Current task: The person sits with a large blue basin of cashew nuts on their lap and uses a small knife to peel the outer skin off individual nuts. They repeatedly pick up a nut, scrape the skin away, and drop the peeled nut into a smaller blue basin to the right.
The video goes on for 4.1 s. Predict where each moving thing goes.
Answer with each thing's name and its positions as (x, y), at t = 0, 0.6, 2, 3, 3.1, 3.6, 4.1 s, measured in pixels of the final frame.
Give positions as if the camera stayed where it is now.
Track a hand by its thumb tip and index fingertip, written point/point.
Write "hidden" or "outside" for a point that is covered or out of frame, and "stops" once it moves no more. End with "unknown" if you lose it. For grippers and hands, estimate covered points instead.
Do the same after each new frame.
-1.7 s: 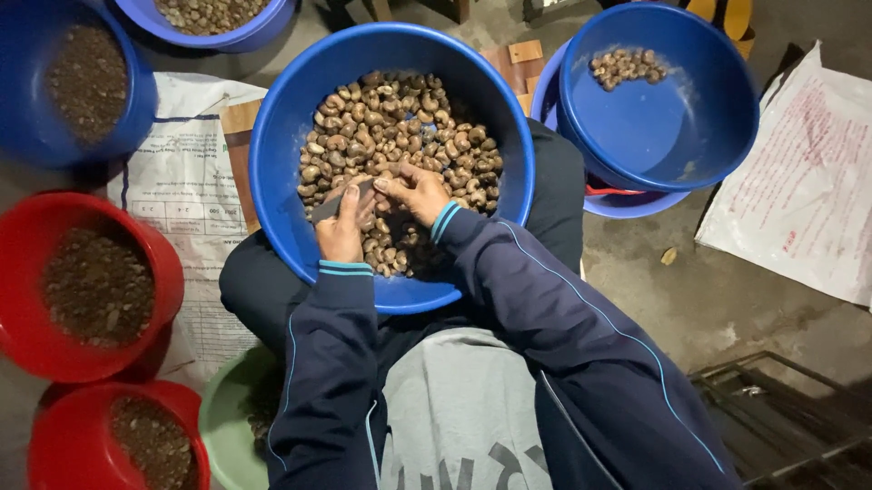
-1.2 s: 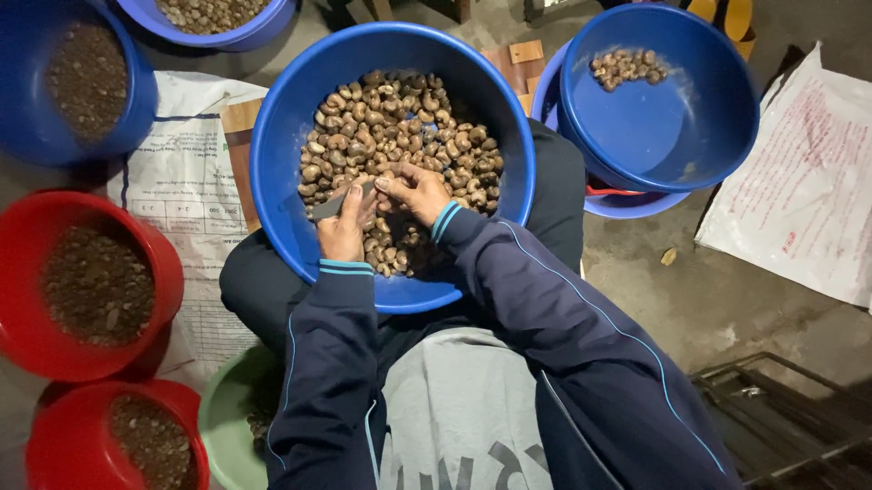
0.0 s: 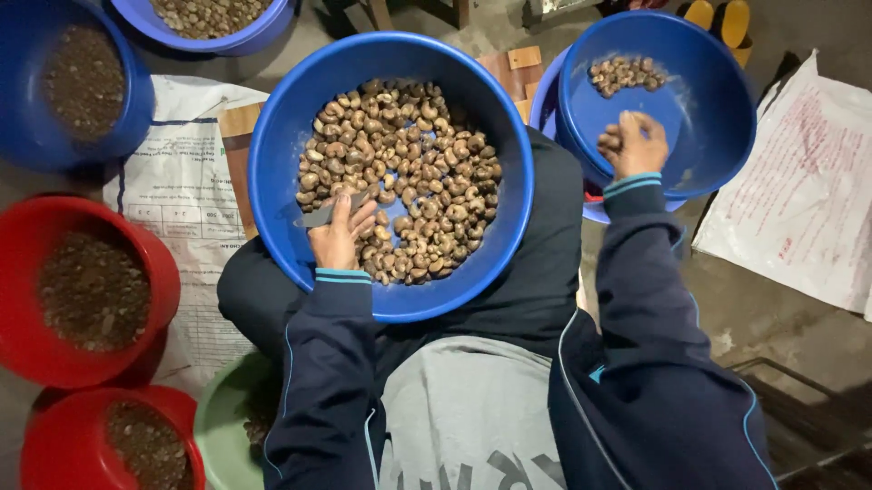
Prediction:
cashew nut: (503, 148) (653, 100) stops
left hand: (344, 201)/(350, 192) (325, 196)/(335, 188) (355, 189)/(365, 181) stops
right hand: (628, 115)/(635, 114) (413, 175)/(408, 156) (380, 184)/(374, 175) (380, 196)/(383, 181) stops

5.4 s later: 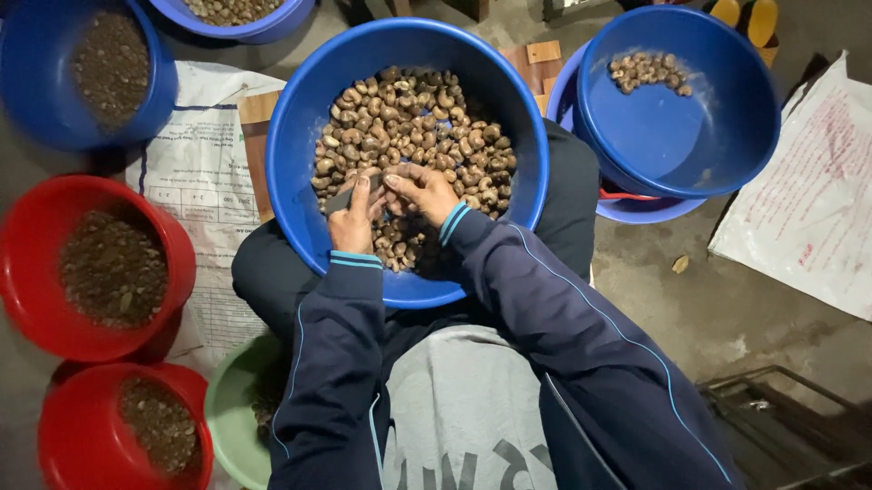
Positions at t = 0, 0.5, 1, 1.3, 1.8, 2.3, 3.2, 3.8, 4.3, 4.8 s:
small dark knife: (350, 195) (356, 197) (356, 195) (356, 194) (353, 197) (360, 197) (345, 197) (341, 202) (332, 198) (340, 197)
left hand: (368, 165)/(377, 178) (376, 178)/(377, 172) (376, 174)/(381, 170) (371, 178)/(377, 172) (372, 182)/(376, 176) (375, 184)/(381, 177) (354, 188)/(361, 180) (351, 190)/(364, 182) (345, 186)/(353, 177) (348, 183)/(354, 174)
right hand: (392, 178)/(389, 171) (400, 172)/(395, 165) (399, 173)/(394, 161) (397, 176)/(392, 164) (397, 186)/(397, 176) (398, 180)/(404, 175) (575, 99)/(576, 87) (650, 175)/(651, 176) (437, 135)/(426, 112) (396, 172)/(384, 153)

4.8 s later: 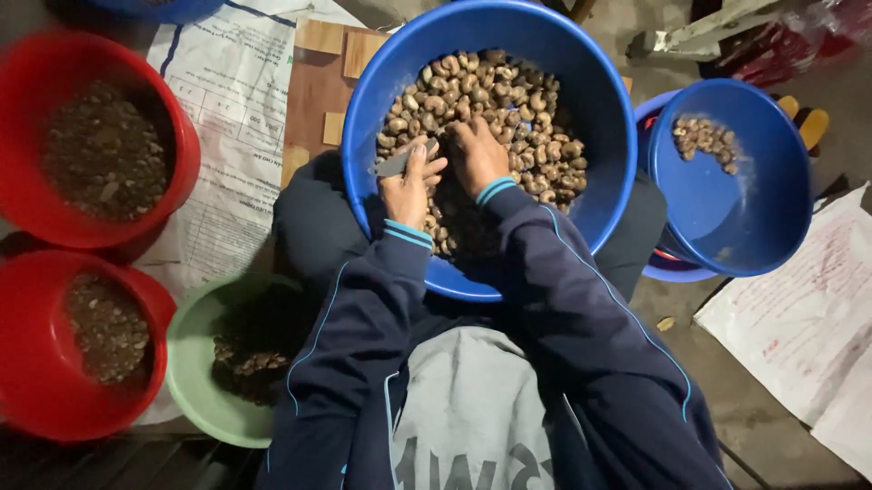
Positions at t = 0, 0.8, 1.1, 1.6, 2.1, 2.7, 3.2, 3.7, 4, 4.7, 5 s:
small dark knife: (403, 159) (422, 162) (419, 167) (412, 167) (412, 167) (414, 168) (413, 166) (422, 173) (429, 177) (435, 177) (438, 179)
cashew nut: hidden (457, 149) (451, 154) (449, 154) (449, 153) (455, 153) (451, 155) (463, 168) (464, 170) stops
left hand: (420, 149)/(423, 140) (449, 150)/(447, 146) (449, 149)/(443, 150) (429, 160)/(435, 149) (434, 156)/(440, 147) (439, 156)/(445, 148) (435, 158)/(436, 151) (453, 165)/(452, 161) (458, 170)/(463, 165) (464, 172)/(468, 166) (466, 173)/(469, 168)
right hand: (457, 151)/(453, 128) (466, 150)/(464, 141) (460, 159)/(461, 152) (458, 159)/(463, 156) (457, 159)/(462, 157) (460, 156)/(464, 147) (454, 163)/(463, 152) (460, 176)/(467, 152) stops

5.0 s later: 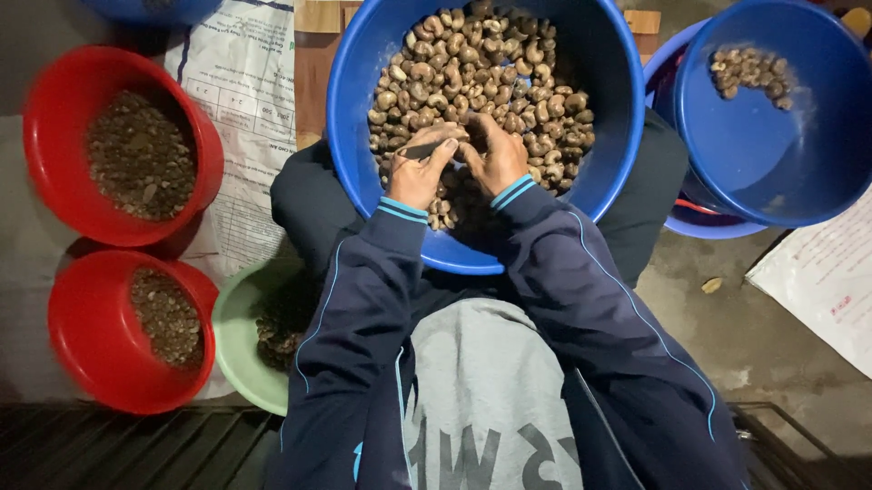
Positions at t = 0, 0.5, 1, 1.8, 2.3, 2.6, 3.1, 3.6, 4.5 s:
small dark knife: (429, 148) (418, 144) (411, 139) (378, 131) (367, 127) (375, 134) (392, 133) (419, 148) (405, 147)
left hand: (457, 140)/(461, 134) (446, 134)/(451, 128) (439, 127)/(447, 122) (396, 120)/(404, 109) (387, 115)/(393, 102) (397, 121)/(399, 110) (413, 119)/(414, 108) (447, 131)/(452, 119) (435, 130)/(445, 113)
right hand: (462, 145)/(464, 118) (454, 146)/(462, 121) (456, 137)/(459, 126) (735, 141)/(721, 157) (751, 99)/(757, 83) (475, 125)/(455, 112) (449, 130)/(448, 113) (457, 139)/(455, 120) (462, 134)/(460, 105)

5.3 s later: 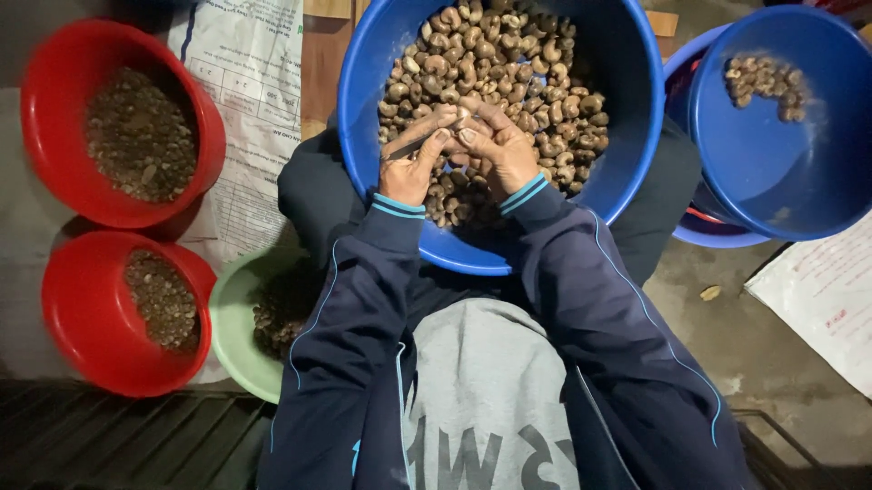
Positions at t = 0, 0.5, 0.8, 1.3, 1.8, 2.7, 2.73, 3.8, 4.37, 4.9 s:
cashew nut: (459, 118) (461, 119) (464, 118) (464, 119) (457, 120) (457, 132) stops
left hand: (443, 128)/(452, 109) (443, 131)/(452, 114) (448, 129)/(459, 113) (443, 126)/(453, 108) (434, 125)/(444, 109) (444, 124)/(451, 116) (443, 123)/(449, 116) (435, 129)/(438, 121) stops
right hand: (465, 133)/(467, 101) (466, 134)/(470, 105) (467, 134)/(473, 104) (469, 132)/(470, 103) (465, 135)/(465, 105) (454, 145)/(463, 114) (453, 146)/(461, 115) (437, 147)/(452, 122) (443, 149)/(456, 138) (449, 144)/(451, 133)

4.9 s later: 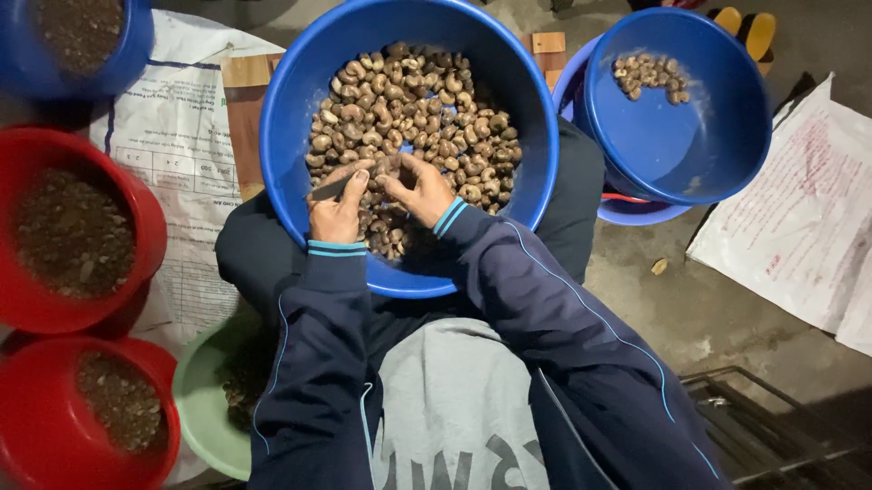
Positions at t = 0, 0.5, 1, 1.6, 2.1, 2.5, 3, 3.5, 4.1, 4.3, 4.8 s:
small dark knife: (337, 188) (333, 190) (335, 190) (343, 185) (350, 185) (345, 186) (341, 187) (333, 185) (330, 181) (327, 181) (321, 178)
cashew nut: (381, 170) (377, 170) (377, 171) (386, 172) (387, 174) (386, 170) (387, 167) (389, 166) (491, 154) (531, 150) (650, 136)
left hand: (363, 170)/(367, 162) (363, 162)/(364, 156) (367, 168)/(369, 161) (378, 166)/(374, 160) (379, 162)/(379, 159) (371, 173)/(374, 166) (368, 168)/(373, 159) (360, 168)/(367, 158) (355, 168)/(360, 157) (350, 169)/(353, 157) (338, 164)/(340, 152)
right hand: (380, 181)/(381, 170) (381, 178)/(380, 160) (378, 180)/(379, 161) (387, 181)/(393, 163) (385, 178)/(389, 163) (388, 177)/(394, 164) (388, 175)/(391, 166) (391, 175)/(395, 165) (642, 116)/(650, 114) (656, 157)/(654, 153) (578, 91)/(581, 75)

